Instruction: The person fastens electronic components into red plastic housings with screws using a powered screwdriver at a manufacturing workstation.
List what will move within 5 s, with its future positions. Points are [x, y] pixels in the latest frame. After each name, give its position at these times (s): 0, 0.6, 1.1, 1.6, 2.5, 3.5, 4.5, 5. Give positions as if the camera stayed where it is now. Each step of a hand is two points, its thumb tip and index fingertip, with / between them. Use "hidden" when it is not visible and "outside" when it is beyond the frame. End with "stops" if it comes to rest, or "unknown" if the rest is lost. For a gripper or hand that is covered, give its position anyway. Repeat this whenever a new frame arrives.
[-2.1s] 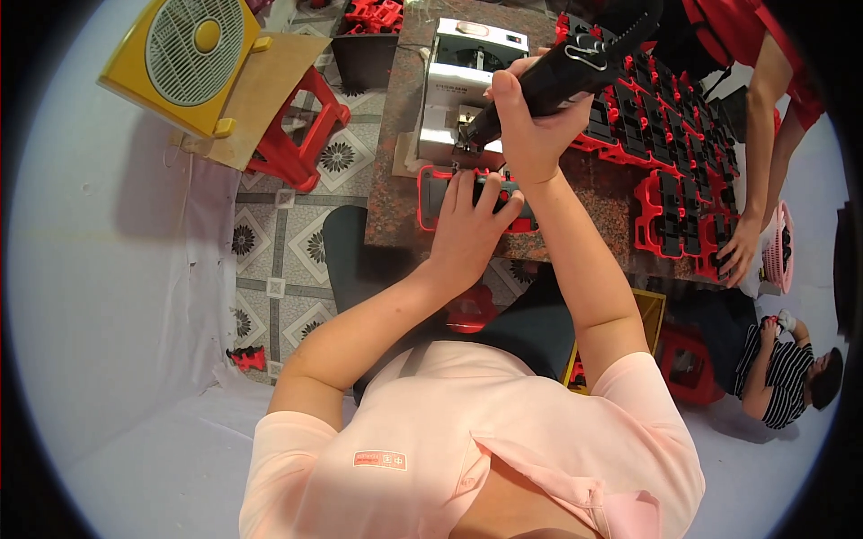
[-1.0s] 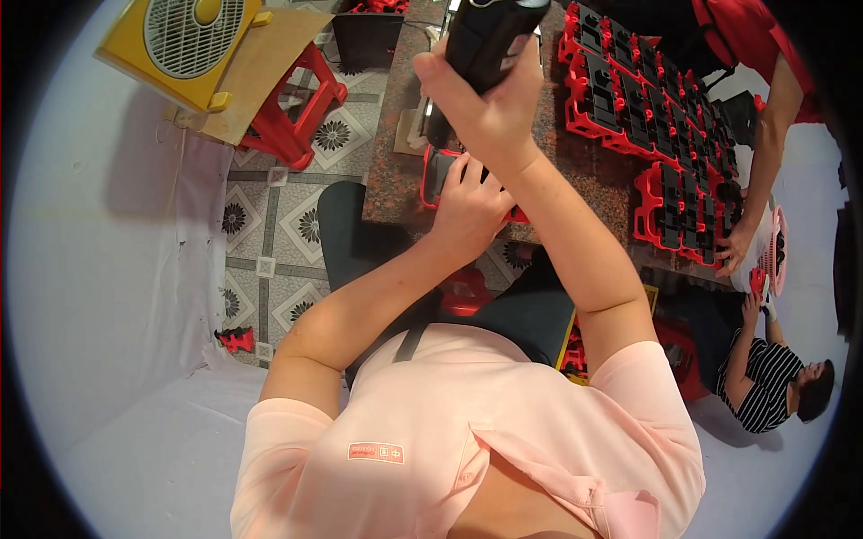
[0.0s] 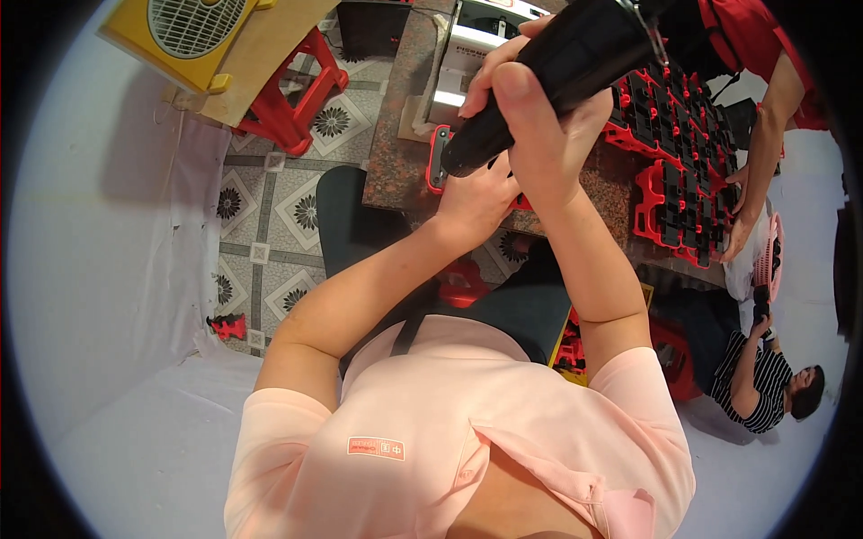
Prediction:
black electric screwdriver: [550, 81] [538, 70] [561, 45] [564, 67] [539, 80] [532, 81] [578, 40] [551, 38]
left hand: [513, 188]/[526, 159] [523, 181]/[528, 155] [500, 189]/[529, 161] [505, 188]/[527, 162] [521, 172]/[528, 142] [519, 180]/[534, 147] [500, 196]/[525, 161] [500, 204]/[526, 170]
right hand: [494, 61]/[519, 25] [491, 49]/[513, 41] [516, 21]/[556, 17] [516, 32]/[545, 20] [506, 49]/[518, 29] [485, 73]/[514, 27] [510, 23]/[557, 13] [503, 10]/[538, 11]

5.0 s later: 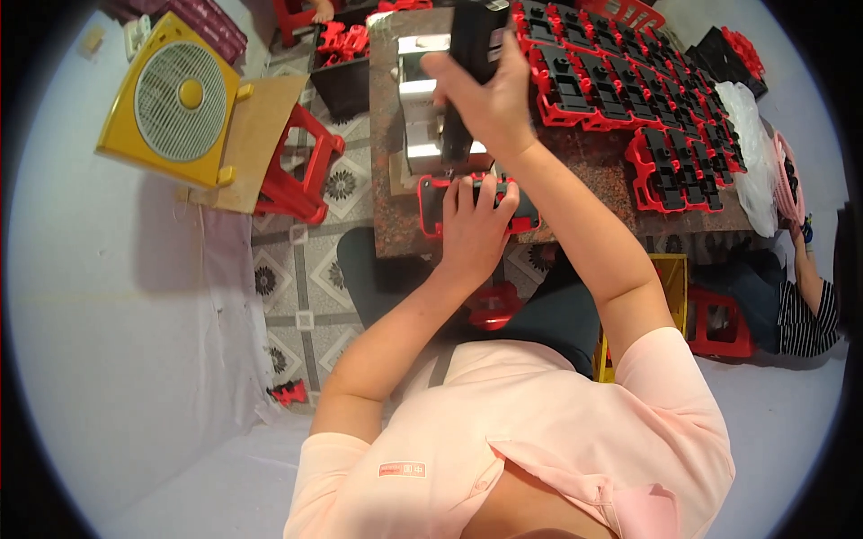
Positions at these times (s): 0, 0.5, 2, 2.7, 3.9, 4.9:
black electric screwdriver: [472, 65] [476, 131] [540, 80] [509, 83] [525, 98] [598, 156]
red housing with black insert: [477, 205] [474, 204] [433, 215] [436, 216] [418, 217] [413, 217]
left hand: [501, 224]/[512, 186] [529, 197]/[514, 174] [461, 234]/[468, 191] [462, 233]/[468, 189] [449, 233]/[450, 189] [444, 226]/[453, 189]
right hand: [420, 60]/[454, 43] [414, 167]/[430, 102] [484, 82]/[510, 46] [448, 103]/[474, 57] [475, 83]/[495, 68] [548, 198]/[591, 135]

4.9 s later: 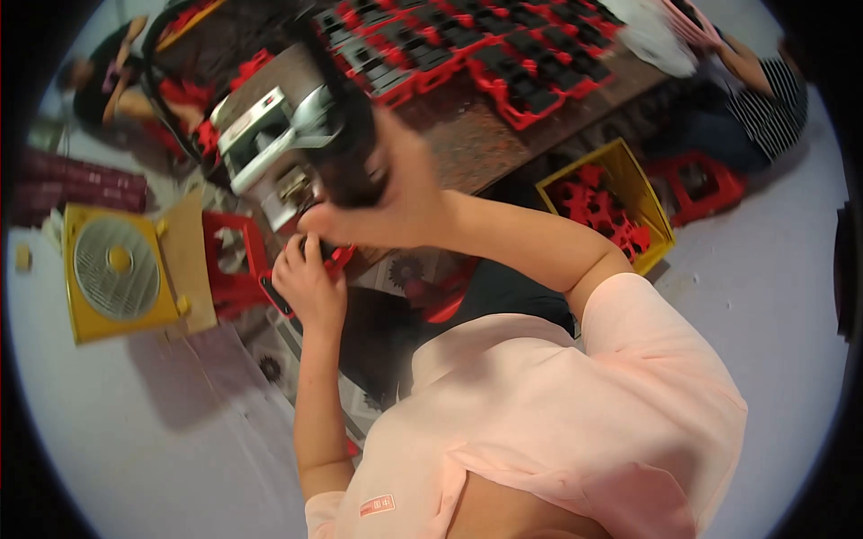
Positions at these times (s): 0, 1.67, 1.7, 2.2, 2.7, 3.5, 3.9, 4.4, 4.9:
black electric screwdriver: [340, 151] [262, 140] [259, 141] [251, 128] [234, 159] [198, 209] [251, 128] [226, 203] [213, 202]
red housing with black insert: [512, 85] [333, 234] [330, 232] [323, 222] [335, 233] [336, 237] [337, 233] [332, 233] [338, 226]
left hand: [340, 260]/[325, 227] [367, 236]/[347, 196] [366, 233]/[345, 194] [356, 224]/[344, 187] [375, 226]/[360, 194] [381, 225]/[363, 196] [379, 229]/[363, 196] [377, 211]/[359, 188] [365, 212]/[357, 184]
right hand: [311, 226]/[324, 137] [225, 180]/[242, 129] [224, 181]/[241, 130] [218, 167]/[232, 118] [196, 179]/[214, 148] [195, 260]/[182, 205] [218, 158]/[228, 126] [196, 225]/[200, 183] [188, 225]/[189, 175]

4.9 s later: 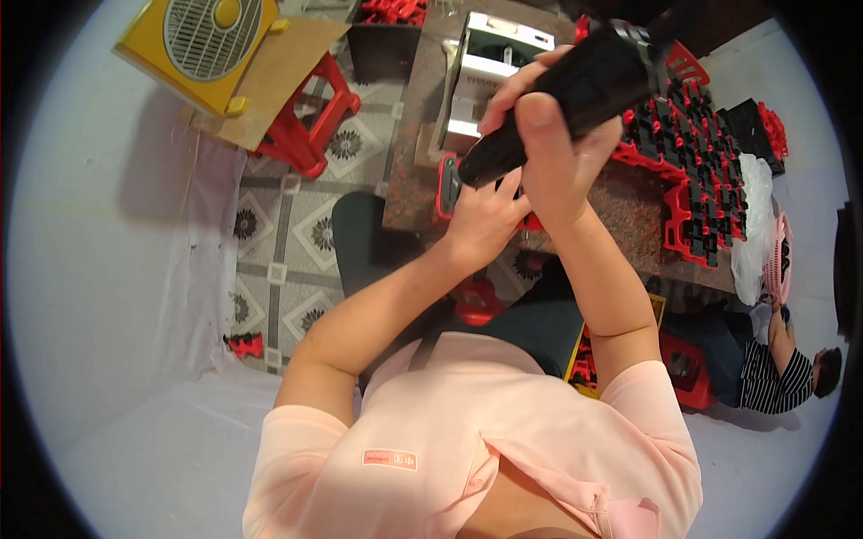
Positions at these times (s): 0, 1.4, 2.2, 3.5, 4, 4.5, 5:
black electric screwdriver: [561, 102] [553, 128] [517, 104] [591, 107] [568, 78] [577, 85] [625, 172]
red housing with black insert: [492, 191] [489, 192] [491, 193] [446, 203] stops
left hand: [507, 197]/[527, 174] [524, 190]/[531, 163] [522, 212]/[525, 184] [468, 227]/[486, 187] [464, 224]/[485, 188] [467, 223]/[487, 186] [469, 218]/[487, 185]
right hand: [530, 87]/[541, 47] [513, 136]/[521, 76] [476, 111]/[490, 67] [530, 95]/[568, 65] [527, 61]/[555, 47] [557, 53]/[570, 51] [586, 172]/[602, 121]

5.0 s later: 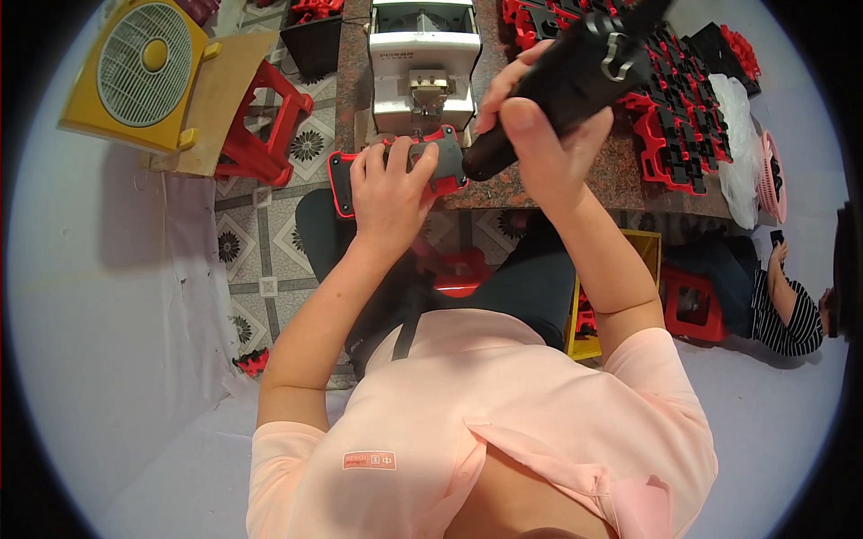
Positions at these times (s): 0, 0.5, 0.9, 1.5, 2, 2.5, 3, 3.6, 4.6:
black electric screwdriver: [556, 94] [610, 137] [751, 357] [685, 273] [672, 261] [679, 257] [696, 283] [653, 114] [458, 6]
red housing with black insert: [398, 172] [395, 167] [643, 278] hidden hidden hidden hidden hidden hidden
red housing with black insert: [666, 146] [666, 146] [666, 146] [666, 146] [666, 146] [666, 146] [647, 148] [455, 140] [445, 153]
left hand: [424, 187]/[432, 148] [426, 184]/[430, 140] [616, 273]/[657, 243] [475, 190]/[479, 180] [436, 16]/[434, 7] [506, 44]/[529, 29] [637, 183]/[659, 173] [399, 183]/[432, 168] [463, 184]/[472, 133]
right hand: [502, 103]/[518, 46] [574, 139]/[595, 94] [772, 404]/[784, 365] [687, 261]/[700, 244] [651, 244]/[675, 231] [665, 245]/[681, 233] [689, 261]/[703, 264] [619, 92]/[651, 75] outside

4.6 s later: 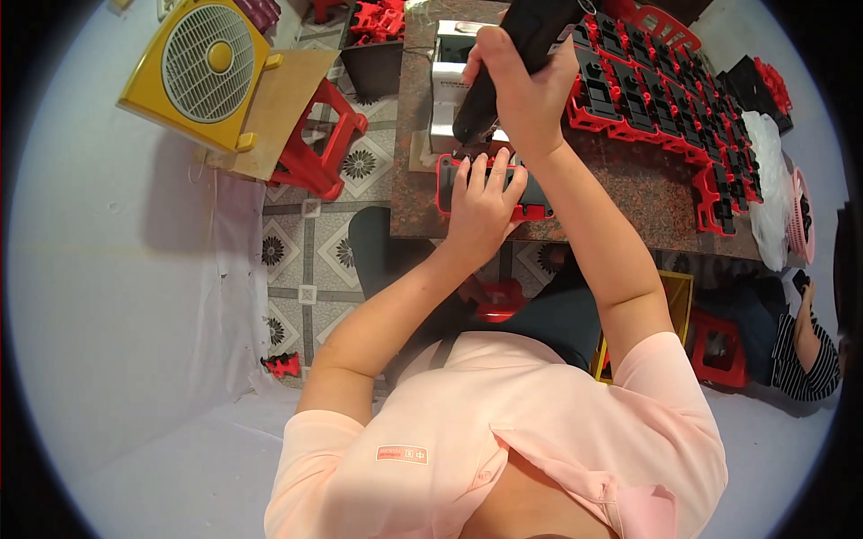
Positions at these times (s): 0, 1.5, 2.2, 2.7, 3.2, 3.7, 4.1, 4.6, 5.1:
black electric screwdriver: [515, 59] [508, 79] [470, 122] [502, 59] [602, 90] [589, 89] [591, 91] [549, 75] [502, 69]
red housing with black insert: [495, 187] [497, 192] [498, 193] [499, 194] [470, 196] [468, 198] stops
left hand: [510, 217]/[521, 171] [516, 219]/[525, 176] [531, 188]/[522, 185] [514, 218]/[525, 175] [491, 219]/[496, 173] [493, 218]/[493, 170] [489, 219]/[495, 172] [488, 218]/[494, 173] [488, 227]/[492, 179]
right hand: [465, 32]/[496, 30] [456, 61]/[481, 47] [398, 171]/[425, 91] [449, 58]/[484, 38] [557, 67]/[585, 61] [550, 76]/[565, 74] [552, 73]/[564, 73] [505, 75]/[520, 64] [474, 26]/[492, 27]

